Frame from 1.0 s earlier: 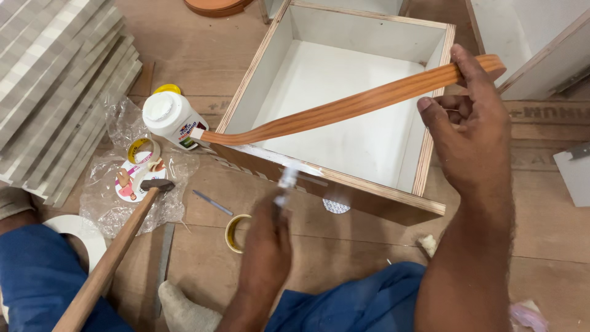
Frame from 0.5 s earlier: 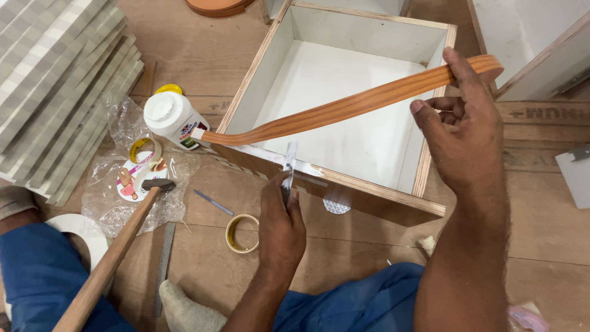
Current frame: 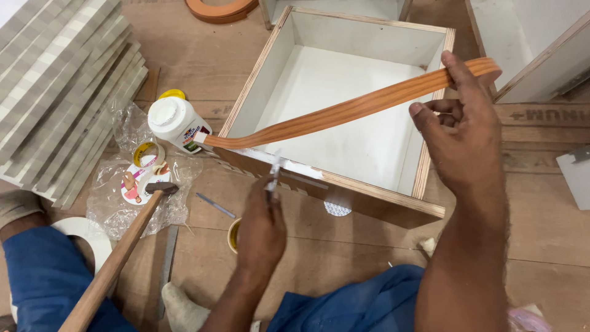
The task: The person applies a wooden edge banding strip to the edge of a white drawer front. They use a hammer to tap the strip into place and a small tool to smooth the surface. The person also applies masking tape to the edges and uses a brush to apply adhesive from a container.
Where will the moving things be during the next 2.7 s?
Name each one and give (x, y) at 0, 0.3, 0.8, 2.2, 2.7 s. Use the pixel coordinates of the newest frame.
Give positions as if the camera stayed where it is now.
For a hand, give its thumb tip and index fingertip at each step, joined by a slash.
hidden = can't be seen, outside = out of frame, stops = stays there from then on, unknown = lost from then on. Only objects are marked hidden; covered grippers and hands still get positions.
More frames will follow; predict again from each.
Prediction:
wood-grain edge banding strip: (355, 108) (355, 108) (353, 106) (377, 100) (389, 98)
small glue spreader tool: (274, 175) (319, 176) (270, 176) (392, 206) (428, 211)
left hand: (275, 195)/(271, 175) (319, 194)/(315, 173) (267, 197)/(266, 177) (387, 238)/(386, 217) (423, 240)/(415, 220)
right hand: (415, 106)/(447, 57) (416, 107)/(449, 56) (427, 100)/(461, 48) (476, 111)/(490, 46) (488, 117)/(511, 51)

